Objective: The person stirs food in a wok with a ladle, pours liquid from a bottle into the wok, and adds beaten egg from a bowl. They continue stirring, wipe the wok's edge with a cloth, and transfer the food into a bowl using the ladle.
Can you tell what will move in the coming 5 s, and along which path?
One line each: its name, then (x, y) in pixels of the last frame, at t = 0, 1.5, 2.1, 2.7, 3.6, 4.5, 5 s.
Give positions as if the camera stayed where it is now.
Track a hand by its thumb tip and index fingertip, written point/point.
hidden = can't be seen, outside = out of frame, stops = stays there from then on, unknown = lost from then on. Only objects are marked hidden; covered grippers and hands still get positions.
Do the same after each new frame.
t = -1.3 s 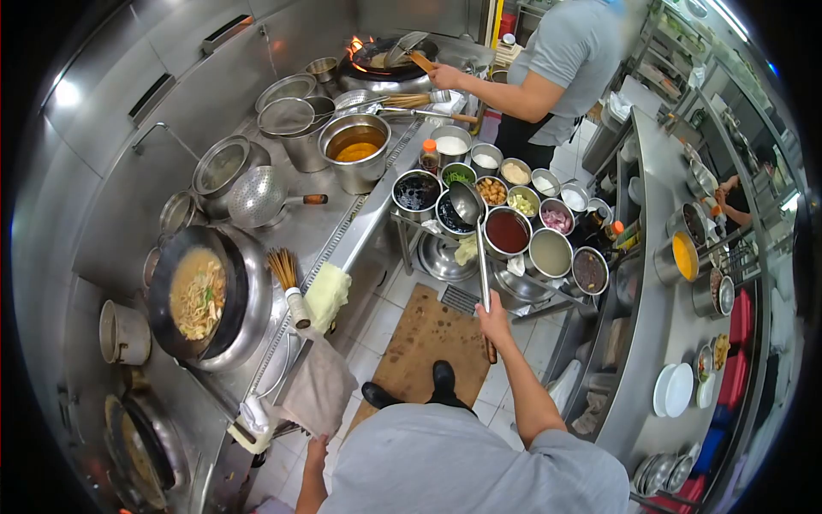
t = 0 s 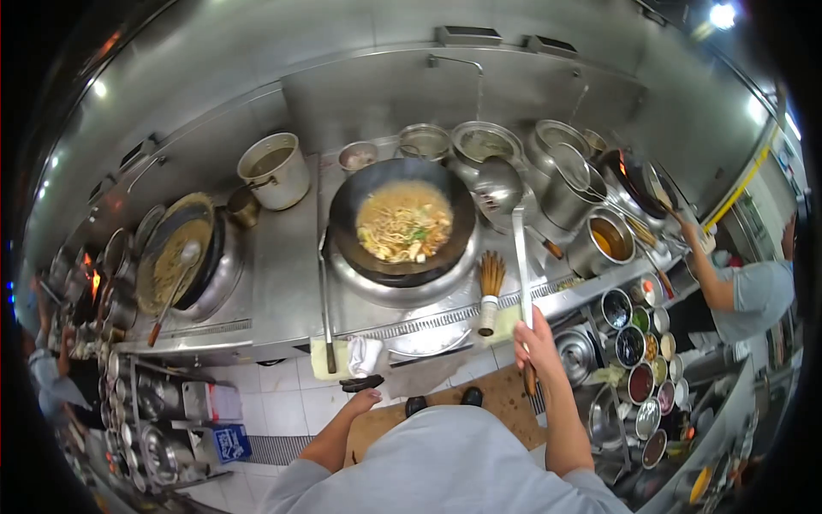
long steel ladle with wooden handle: (520, 257) (445, 234) (434, 255) (436, 271) (463, 242) (518, 162) (510, 166)
left hand: (382, 397)/(380, 393) (374, 397)/(371, 384) (392, 380)/(390, 367) (403, 383)/(402, 369) (410, 377)/(409, 364) (429, 360)/(429, 356) (466, 364)/(462, 355)
right hand: (519, 322)/(521, 304) (451, 249)/(453, 243) (459, 286)/(457, 264) (470, 310)/(464, 289) (474, 273)/(476, 254) (513, 191)/(516, 184) (514, 191)/(515, 181)

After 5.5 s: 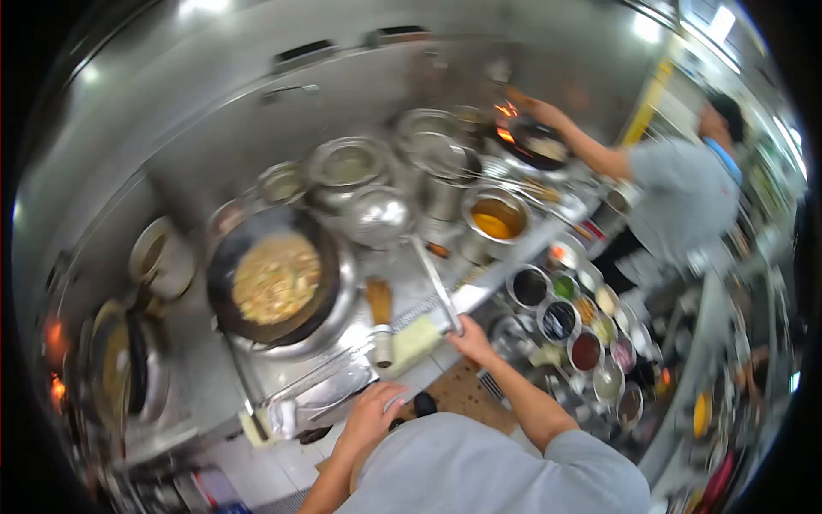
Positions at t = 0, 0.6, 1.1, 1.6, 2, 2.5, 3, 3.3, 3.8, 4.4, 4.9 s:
long steel ladle with wooden handle: (430, 272) (518, 400) (573, 289) (593, 281) (583, 273) (583, 276) (583, 276) (580, 278) (589, 272) (598, 273) (596, 252)
left hand: (405, 400)/(406, 388) (505, 411)/(509, 402) (561, 367)/(561, 360) (560, 237)/(556, 234) (554, 250)/(552, 256) (558, 248)/(556, 254) (557, 252)/(556, 257) (557, 254)/(556, 259) (556, 248)/(553, 252) (553, 246)/(550, 245) (486, 366)/(483, 361)
right hand: (445, 329)/(453, 325) (529, 429)/(534, 427) (584, 343)/(585, 339) (589, 305)/(594, 296) (576, 301)/(589, 284) (580, 303)/(590, 286) (577, 305)/(590, 286) (576, 307)/(587, 288) (590, 295)/(593, 284) (602, 292)/(601, 288) (605, 277)/(597, 267)

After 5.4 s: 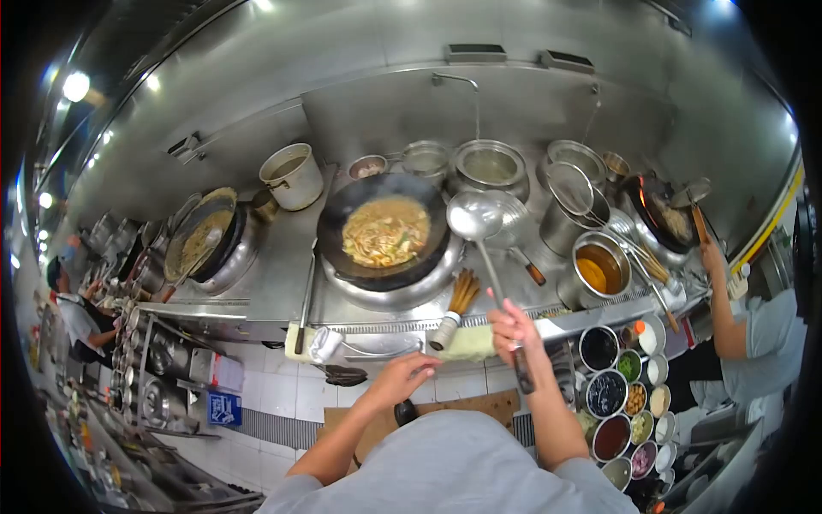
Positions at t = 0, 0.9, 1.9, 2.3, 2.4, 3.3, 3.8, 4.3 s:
long steel ladle with wooden handle: (491, 276) (378, 243) (361, 254) (362, 258) (359, 258) (383, 252) (379, 254) (361, 260)
left hand: (432, 369)/(438, 360) (306, 353)/(308, 344) (265, 331)/(270, 324) (271, 344)/(276, 337) (273, 348)/(279, 340) (279, 340)/(284, 332) stops
right hand: (514, 297)/(496, 289) (391, 253)/(383, 254) (371, 259)/(365, 263) (368, 264)/(369, 278) (368, 261)/(367, 274) (377, 260)/(382, 262) (377, 270)/(380, 270) (361, 287)/(374, 270)

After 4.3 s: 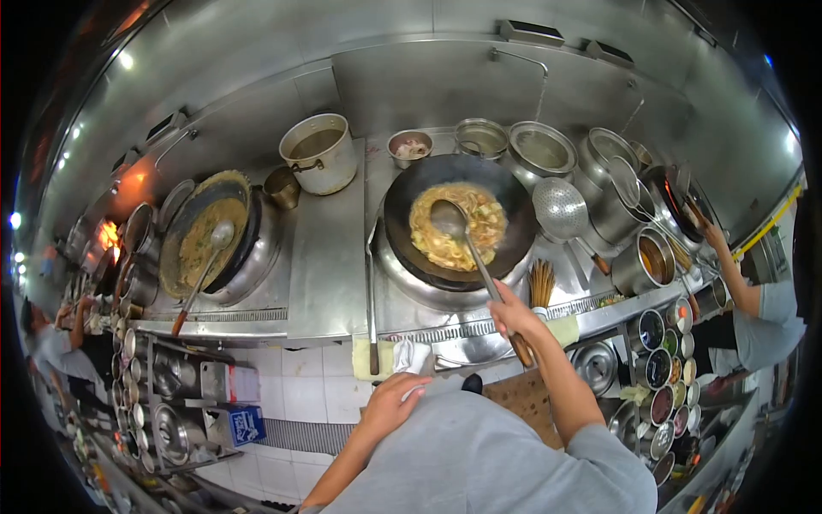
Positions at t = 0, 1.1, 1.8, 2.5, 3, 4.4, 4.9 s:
long steel ladle with wooden handle: (480, 267) (496, 272) (493, 263) (479, 250) (507, 267) (484, 240) (496, 261)
right hand: (490, 301)/(493, 277) (505, 299)/(510, 270) (505, 295)/(510, 268) (490, 279)/(491, 257) (519, 304)/(522, 274) (498, 272)/(499, 250) (515, 296)/(515, 269)

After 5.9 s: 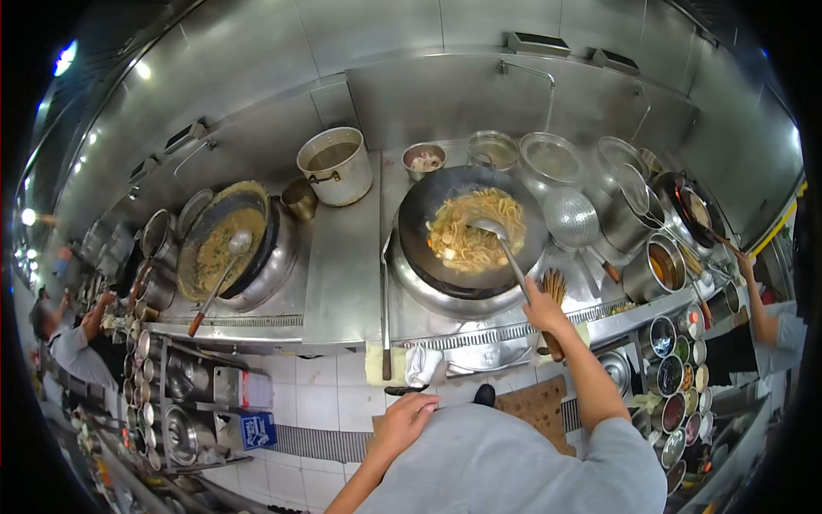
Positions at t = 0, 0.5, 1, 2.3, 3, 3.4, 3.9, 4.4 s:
long steel ladle with wooden handle: (514, 267) (528, 238) (502, 272) (501, 256) (523, 259) (500, 263) (492, 260) (507, 260)
left hand: (435, 404)/(439, 397) (437, 401)/(443, 394) (437, 402)/(441, 394) (431, 400)/(435, 391) (434, 393)/(439, 385) (444, 391)/(449, 382) (442, 393)/(447, 384) (435, 396)/(440, 388)
right hand: (526, 297)/(529, 268) (527, 262)/(536, 240) (516, 278)/(513, 280) (515, 274)/(510, 264) (532, 287)/(529, 268) (516, 287)/(512, 270) (506, 286)/(504, 268) (510, 279)/(511, 268)

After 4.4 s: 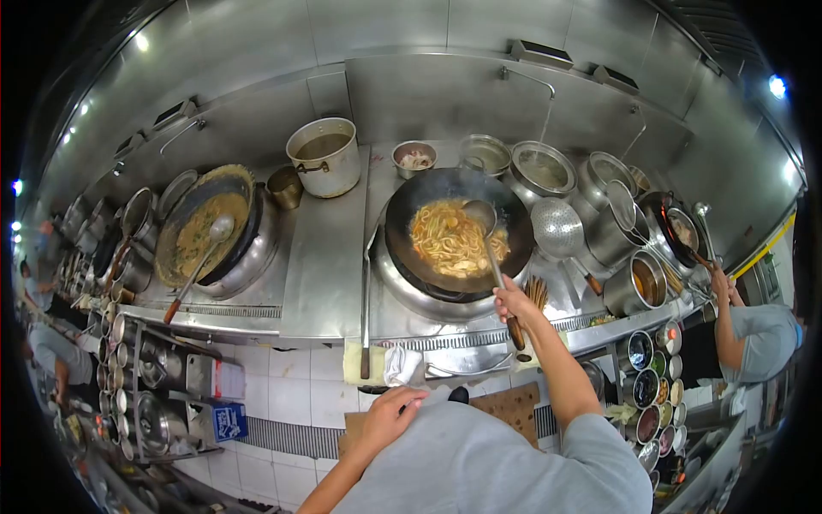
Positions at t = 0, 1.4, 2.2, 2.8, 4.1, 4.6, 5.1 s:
long steel ladle with wooden handle: (495, 266) (484, 251) (499, 280) (504, 273) (484, 272) (500, 284) (544, 234)
left hand: (420, 400)/(425, 392) (423, 405)/(428, 397) (420, 399)/(425, 391) (423, 398)/(428, 390) (427, 404)/(431, 396) (431, 408)/(436, 401) (454, 388)/(458, 381)
right hand: (497, 285)/(498, 274) (493, 266)/(490, 259) (514, 300)/(507, 283) (512, 297)/(507, 278) (496, 294)/(493, 278) (513, 319)/(514, 292) (545, 258)/(551, 240)

